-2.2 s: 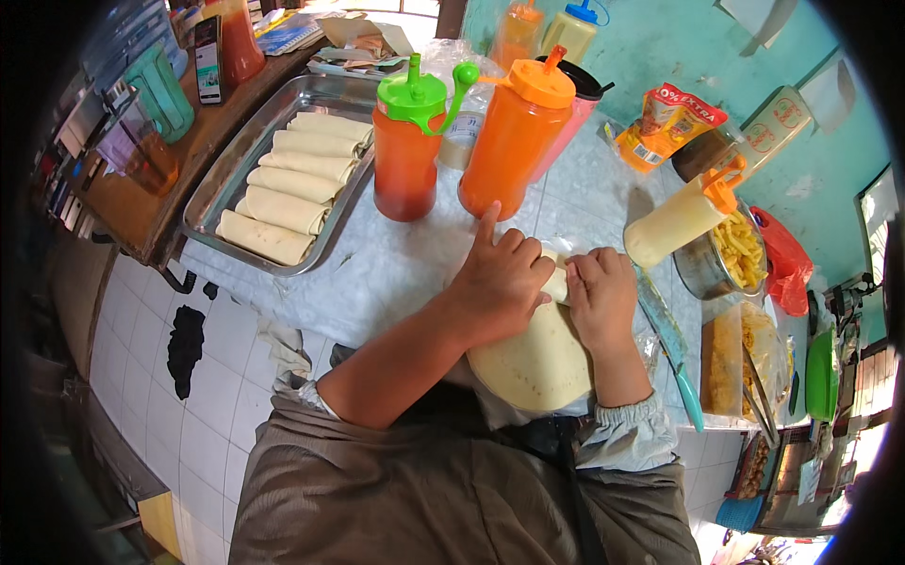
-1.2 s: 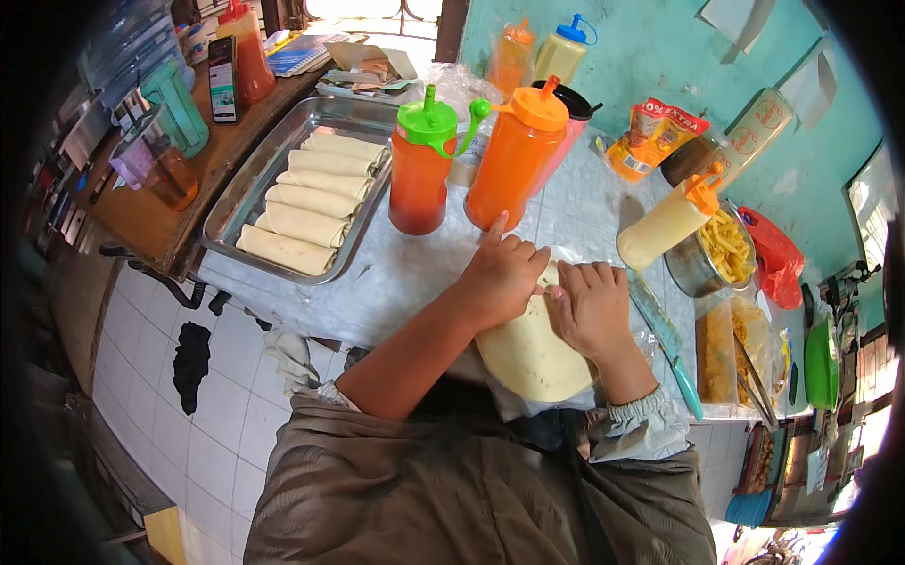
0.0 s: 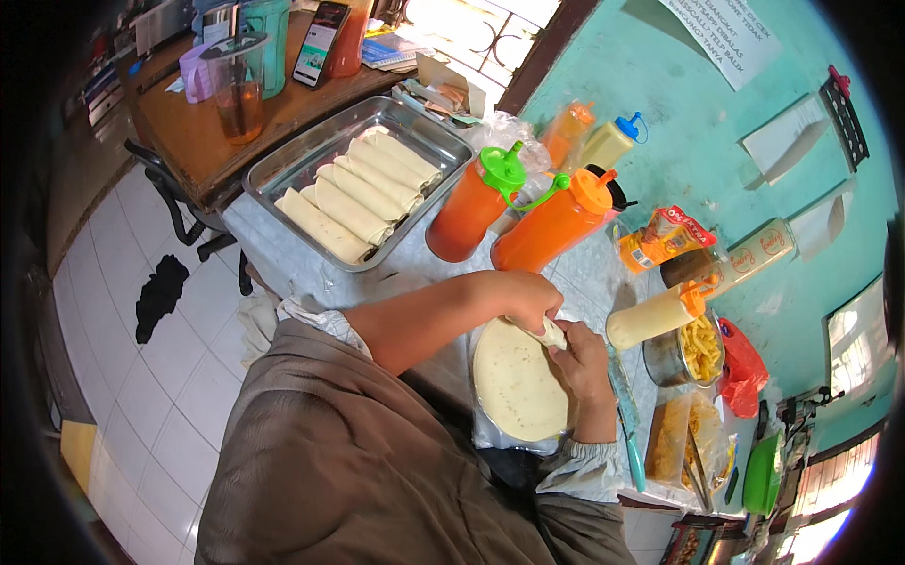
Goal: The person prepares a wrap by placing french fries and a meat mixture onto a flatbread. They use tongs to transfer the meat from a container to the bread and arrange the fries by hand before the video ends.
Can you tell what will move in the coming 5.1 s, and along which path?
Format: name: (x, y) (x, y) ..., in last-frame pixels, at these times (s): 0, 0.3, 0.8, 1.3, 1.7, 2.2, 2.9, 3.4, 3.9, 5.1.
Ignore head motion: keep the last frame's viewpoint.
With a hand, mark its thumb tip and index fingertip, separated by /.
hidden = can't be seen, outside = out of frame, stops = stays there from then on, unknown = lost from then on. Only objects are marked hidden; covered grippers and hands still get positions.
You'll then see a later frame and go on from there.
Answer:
rolled flatbread wrap: (549, 332) (541, 349) (552, 342) (540, 348) (546, 354) (528, 365) (478, 404) (443, 345) (426, 126) (419, 158)
left hand: (536, 334)/(546, 318) (535, 352)/(541, 336) (559, 330)/(562, 315) (533, 330)/(548, 351) (530, 370)/(540, 358) (510, 422)/(532, 374) (471, 447)/(536, 419) (417, 336)/(472, 317) (422, 136)/(436, 120) (451, 178)/(456, 168)
right hand: (550, 350)/(553, 328) (550, 364)/(552, 341) (558, 339)/(556, 335) (554, 348)/(546, 353) (548, 378)/(547, 357) (529, 406)/(546, 373) (508, 421)/(490, 388) (529, 431)/(486, 387) (571, 437)/(582, 419) (562, 438)/(569, 422)

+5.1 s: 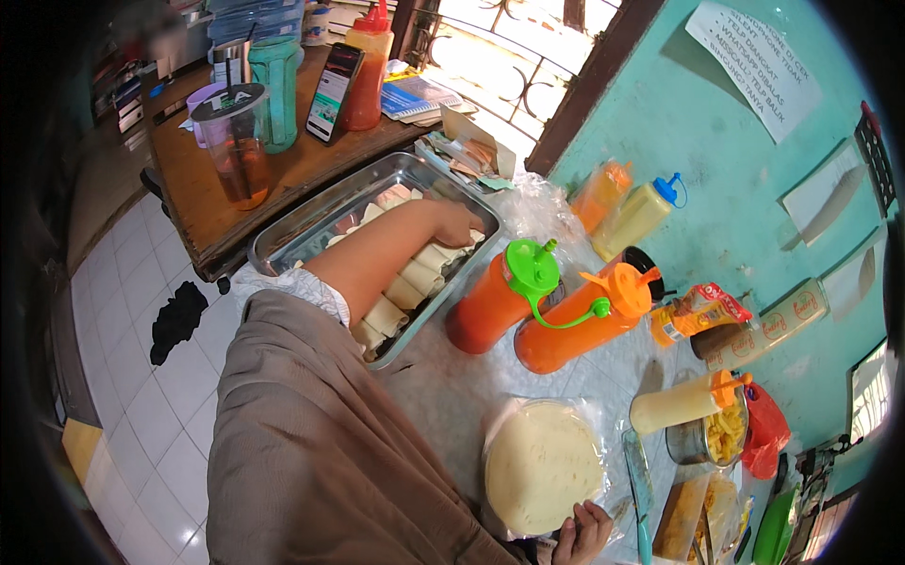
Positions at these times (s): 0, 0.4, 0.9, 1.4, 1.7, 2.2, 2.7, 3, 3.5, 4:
rolled flatbread wrap: (441, 220) (419, 219) (406, 215) (448, 221) stops
clear plastic sheet: hidden hidden hidden (598, 424) (601, 434) outside (766, 512) (789, 485) (797, 466) hidden
left hand: (474, 246)/(480, 232) (457, 252)/(462, 220) (449, 243)/(450, 220) (435, 189)/(448, 169) (450, 417)/(469, 404) (454, 392)/(464, 382) (450, 384)/(457, 375) (448, 386)/(456, 378) (448, 390)/(457, 383) (445, 392)/(455, 386)
right hand: (571, 522)/(579, 508) (562, 523)/(573, 511) (562, 519)/(573, 507) (566, 520)/(575, 507) (593, 420)/(599, 407) outside (802, 520)/(802, 513) (797, 506)/(799, 504) (761, 489)/(771, 474) (715, 423)/(716, 409)

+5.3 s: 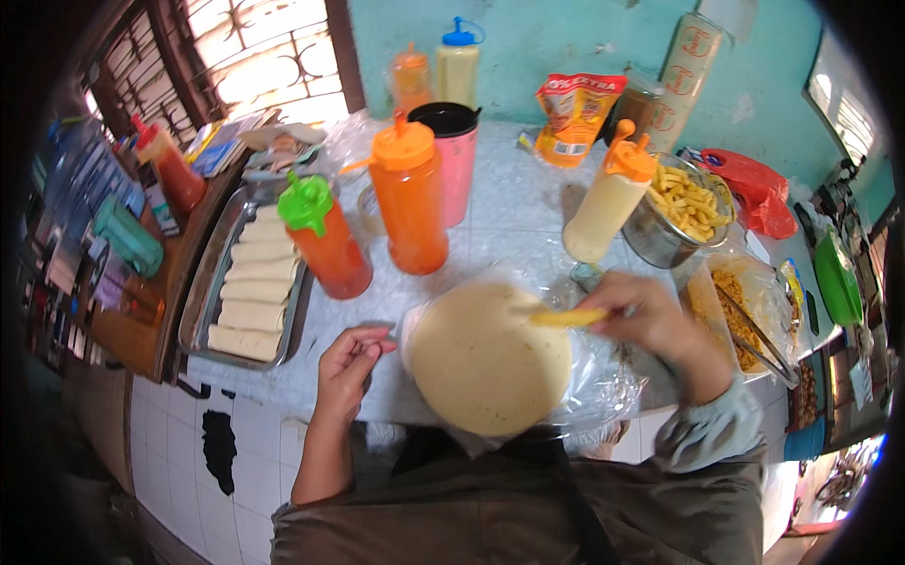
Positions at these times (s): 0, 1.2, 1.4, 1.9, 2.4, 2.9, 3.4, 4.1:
long curved french fry: (568, 318) (480, 376) stops
right hand: (595, 329)/(582, 311) (710, 224)/(708, 220) (686, 237)/(684, 227) (669, 227)/(669, 214) (681, 207)/(679, 200) (668, 217)/(669, 203) (688, 194)/(686, 175) (679, 198)/(676, 188)

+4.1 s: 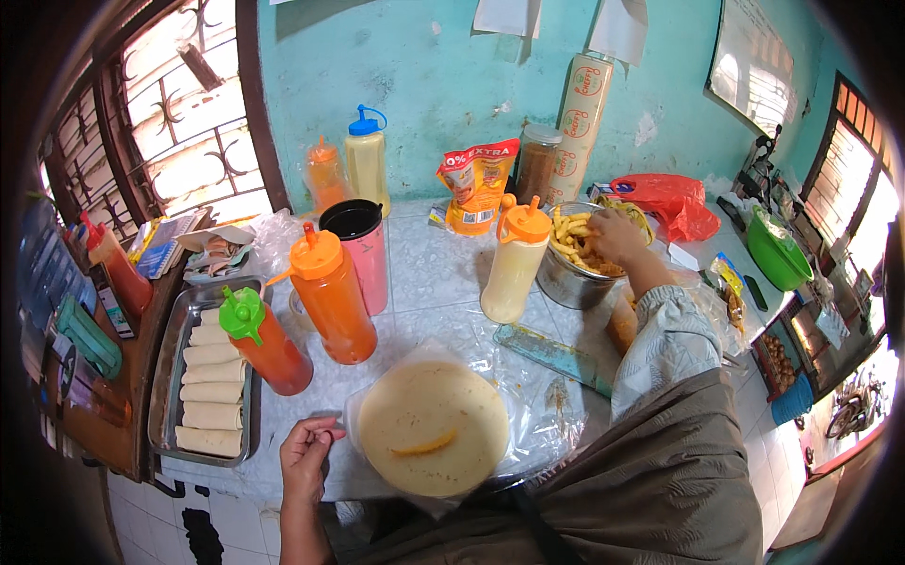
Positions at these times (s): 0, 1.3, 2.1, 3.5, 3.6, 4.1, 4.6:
medium french fry: hidden hidden hidden (432, 411) (436, 408) (434, 405) (457, 385)
left hand: (327, 434)/(330, 422) (328, 436)/(331, 424) (328, 436)/(331, 423) (343, 440)/(347, 426) (349, 445)/(352, 428) (394, 420)/(389, 407) (405, 422)/(393, 412)
right hand: (595, 239)/(591, 230) (607, 219)/(607, 221) (614, 229)/(613, 225) (459, 394)/(450, 389) (469, 391)/(462, 387) (457, 399)/(451, 387) (471, 422)/(461, 408)

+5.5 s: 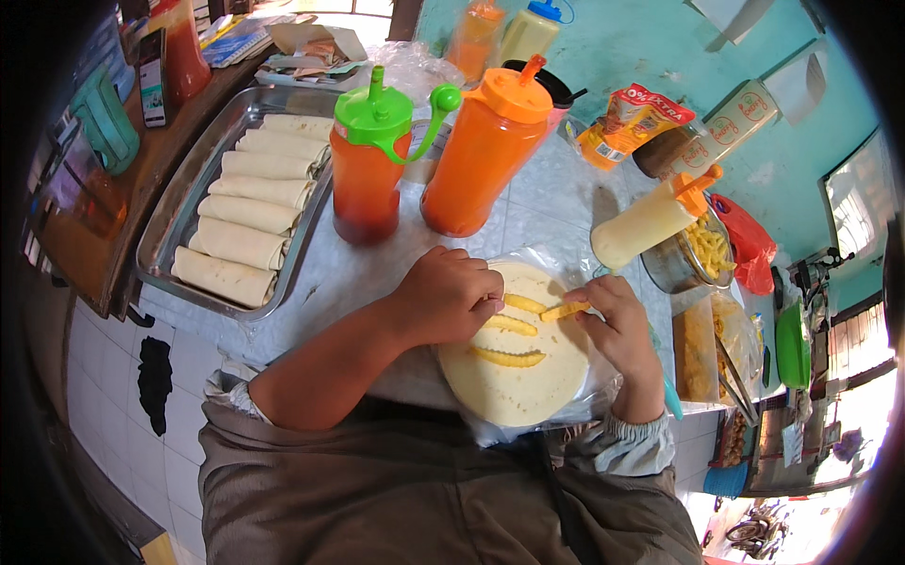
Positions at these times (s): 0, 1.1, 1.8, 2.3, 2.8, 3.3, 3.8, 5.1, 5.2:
medium french fry: (566, 311) (540, 260) (667, 248) hidden hidden hidden hidden hidden hidden
left hand: (493, 307)/(491, 300) (489, 288)/(488, 283) (460, 273)/(463, 268) (467, 274)/(471, 268) (476, 279)/(474, 270) (494, 315)/(493, 305) (492, 324)/(492, 313) (475, 280)/(473, 274) (475, 280)/(472, 274)
right hand: (578, 323)/(575, 296) (547, 296)/(550, 278) (667, 257)/(676, 247) (699, 234)/(697, 230) (720, 231)/(719, 227) (568, 328)/(567, 320) (561, 339)/(560, 324) (721, 251)/(720, 247) (714, 250)/(714, 247)

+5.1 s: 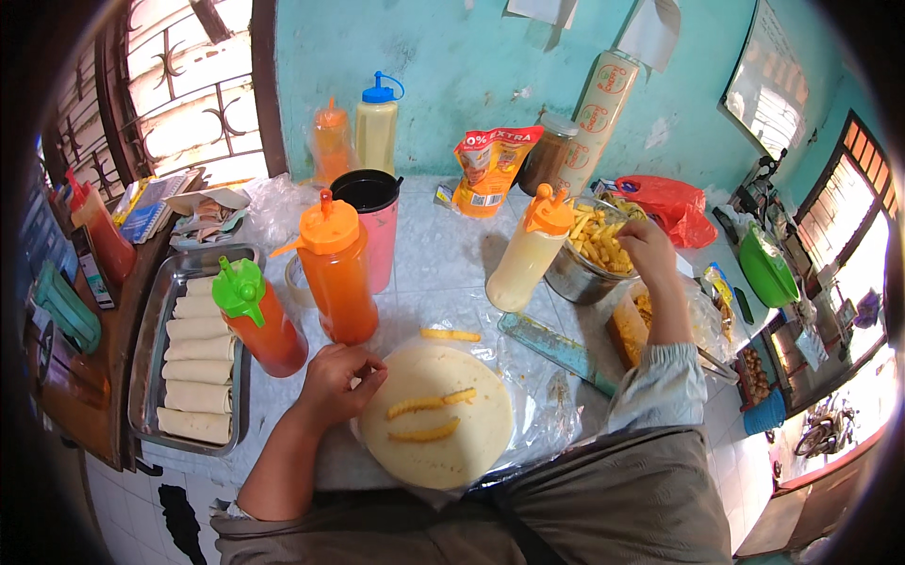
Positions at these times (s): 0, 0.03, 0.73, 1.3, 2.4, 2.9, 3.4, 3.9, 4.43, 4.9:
left hand: (382, 375)/(378, 371) (382, 375)/(378, 371) (384, 379)/(379, 373) (389, 381)/(386, 374) (382, 380)/(381, 372) (360, 376)/(356, 367) (348, 384)/(346, 376) (364, 383)/(360, 373) (381, 384)/(374, 377) (418, 445)/(422, 431)
right hand: (621, 240)/(622, 235) (615, 242)/(617, 237) (596, 233)/(595, 227) (609, 225)/(606, 224) (625, 249)/(627, 248) (656, 206)/(652, 210) (635, 225)/(632, 225) (590, 216)/(589, 207) (623, 207)/(622, 203) (507, 421)/(498, 413)

